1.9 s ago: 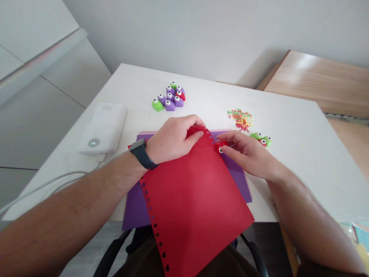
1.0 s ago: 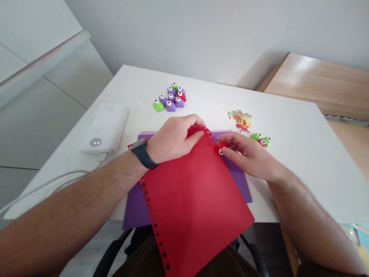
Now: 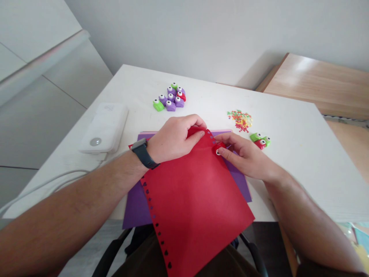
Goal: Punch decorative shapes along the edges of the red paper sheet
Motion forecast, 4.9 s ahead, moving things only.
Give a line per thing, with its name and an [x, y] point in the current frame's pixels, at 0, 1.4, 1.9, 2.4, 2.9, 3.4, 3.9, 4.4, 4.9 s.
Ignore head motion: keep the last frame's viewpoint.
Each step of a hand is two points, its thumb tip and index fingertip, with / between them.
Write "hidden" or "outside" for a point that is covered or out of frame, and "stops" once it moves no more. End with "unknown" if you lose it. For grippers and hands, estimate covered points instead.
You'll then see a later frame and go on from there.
red paper sheet: [193, 192] [193, 192] [193, 192] [192, 190] [194, 183] [192, 186] stops
red craft punch: [219, 148] [218, 151] [219, 151] [221, 149] [224, 144] [223, 147] stops
left hand: [204, 132]/[205, 131] [204, 128]/[205, 130] [205, 128]/[206, 129] [205, 127]/[205, 118] [202, 125]/[196, 111] [198, 123]/[196, 126] stops
right hand: [219, 150]/[212, 141] [215, 154]/[213, 144] [216, 156]/[215, 149] [218, 152]/[216, 147] [223, 143]/[221, 137] [221, 150]/[218, 139] [221, 152]/[218, 143] [221, 152]/[218, 144] [220, 152]/[219, 147]

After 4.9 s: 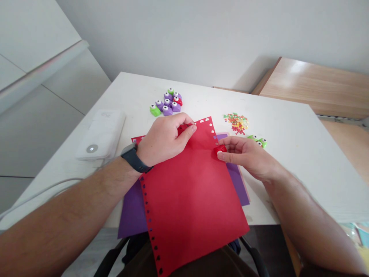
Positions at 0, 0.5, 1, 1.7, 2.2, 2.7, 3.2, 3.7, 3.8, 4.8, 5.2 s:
left hand: [195, 127]/[193, 131] [194, 127]/[193, 131] [195, 128]/[193, 131] [196, 131]/[196, 115] [195, 129]/[194, 131] [195, 128]/[194, 129] [195, 127]/[194, 129] [197, 130]/[195, 118] [201, 133]/[197, 113] [215, 160]/[210, 158] [213, 160]/[207, 159]
right hand: [217, 156]/[216, 150] [216, 155]/[216, 150] [215, 157]/[215, 151] [214, 155]/[215, 150] [213, 158]/[213, 151] [213, 157]/[213, 150] [212, 157]/[213, 149] [212, 155]/[213, 149] [212, 155]/[213, 148] [210, 156]/[211, 150] [209, 157]/[210, 150]

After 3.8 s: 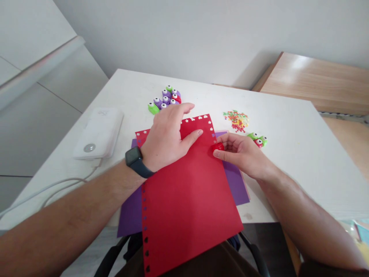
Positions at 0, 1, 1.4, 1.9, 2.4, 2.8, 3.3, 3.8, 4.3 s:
red craft punch: [217, 149] [215, 149] [215, 150] [214, 150] [215, 147] [217, 147] [221, 142] [235, 127] [244, 121]
left hand: [200, 131]/[197, 110] [215, 158]/[210, 156] [213, 158]/[207, 158] [213, 157]/[207, 158] [216, 157]/[211, 149] [195, 128]/[191, 111] [191, 126]/[191, 126] [191, 127]/[191, 128] [192, 128]/[193, 129]
right hand: [212, 153]/[213, 146] [210, 154]/[211, 148] [209, 155]/[209, 148] [209, 156]/[209, 149] [211, 153]/[211, 146] [213, 152]/[211, 144] [216, 145]/[215, 138] [236, 126]/[233, 125] [248, 114]/[241, 122]

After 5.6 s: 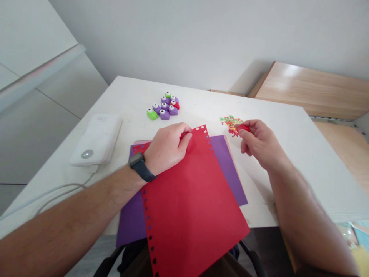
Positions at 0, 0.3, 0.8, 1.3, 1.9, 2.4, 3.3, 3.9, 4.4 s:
red craft punch: [244, 129] [246, 128] [240, 127] [247, 130] [246, 139] [248, 140] [272, 132] stops
red craft punch: [254, 149] [254, 149] [254, 149] [254, 149] [255, 156] hidden hidden [275, 147] [275, 147]
green craft punch: [249, 142] [249, 142] [249, 142] [249, 142] [249, 147] hidden hidden [274, 140] [274, 140]
right hand: [237, 130]/[242, 128] [246, 125]/[244, 127] [239, 125]/[239, 126] [249, 127]/[247, 129] [249, 134]/[248, 137] [243, 141]/[246, 136] [265, 128]/[276, 128] [223, 123]/[225, 114] [170, 117]/[168, 111]

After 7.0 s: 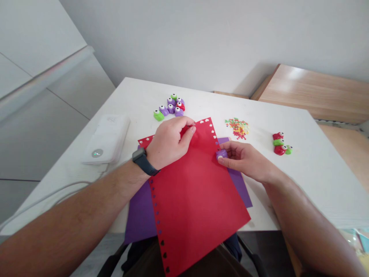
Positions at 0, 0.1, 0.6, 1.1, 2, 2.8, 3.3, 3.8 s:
right hand: [217, 159]/[215, 153] [217, 160]/[215, 154] [217, 160]/[215, 154] [216, 160]/[219, 149] [216, 158]/[228, 152] [217, 159]/[219, 154] [217, 160]/[220, 159] [217, 159]/[220, 159]

